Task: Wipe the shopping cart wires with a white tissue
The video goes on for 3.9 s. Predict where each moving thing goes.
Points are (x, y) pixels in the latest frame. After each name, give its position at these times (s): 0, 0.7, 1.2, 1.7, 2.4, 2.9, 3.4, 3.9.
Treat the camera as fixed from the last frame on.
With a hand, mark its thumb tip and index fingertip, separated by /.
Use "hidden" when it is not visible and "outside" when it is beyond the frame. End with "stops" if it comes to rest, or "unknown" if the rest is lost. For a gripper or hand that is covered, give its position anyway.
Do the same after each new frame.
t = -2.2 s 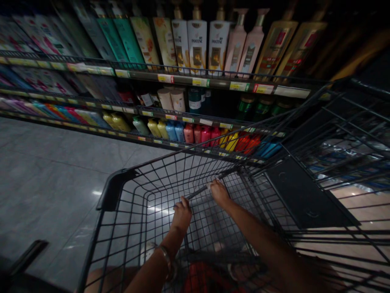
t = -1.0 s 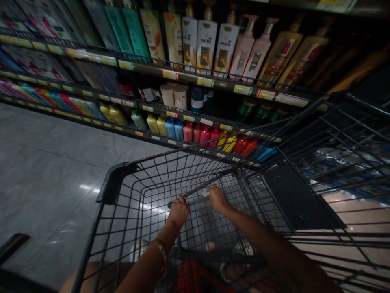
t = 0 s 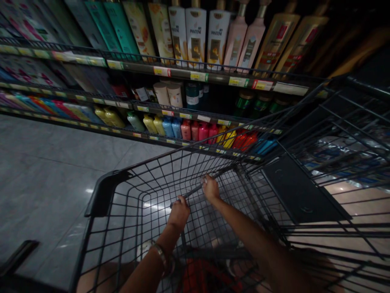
crumpled white tissue: (204, 181) (202, 197) (212, 216) (222, 186) (228, 213) (221, 178) (216, 186) (220, 195)
right hand: (206, 184)/(202, 179) (206, 196)/(200, 199) (216, 214)/(210, 217) (227, 187)/(219, 186) (231, 210)/(225, 210) (222, 178)/(218, 175) (221, 189)/(216, 191) (225, 191)/(222, 188)

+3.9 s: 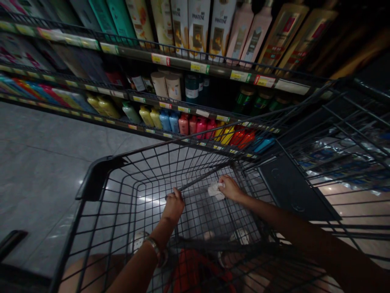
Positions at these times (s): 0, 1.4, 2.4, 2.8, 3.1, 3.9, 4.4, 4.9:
crumpled white tissue: (216, 190) (215, 177) (218, 188) (225, 179) (219, 170) (226, 193) (222, 182) (230, 217)
right hand: (221, 187)/(218, 184) (219, 180)/(212, 178) (223, 190)/(216, 191) (230, 184)/(223, 183) (225, 175)/(217, 170) (230, 193)/(226, 193) (225, 186)/(220, 185) (235, 220)/(230, 216)

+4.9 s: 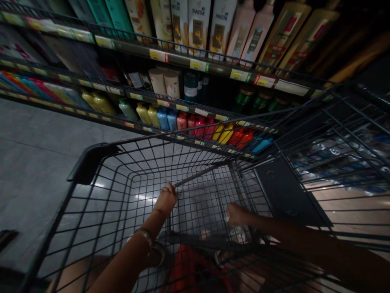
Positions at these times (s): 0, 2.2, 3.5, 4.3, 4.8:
crumpled white tissue: (227, 217) (220, 213) (207, 192) (201, 221) (207, 178)
left hand: (173, 196)/(173, 186) (172, 192)/(173, 185) (174, 193)/(174, 185) (184, 194)/(183, 190) (197, 203)/(195, 186)
right hand: (232, 220)/(227, 217) (220, 216)/(217, 213) (211, 194)/(206, 195) (206, 220)/(198, 220) (210, 186)/(204, 184)

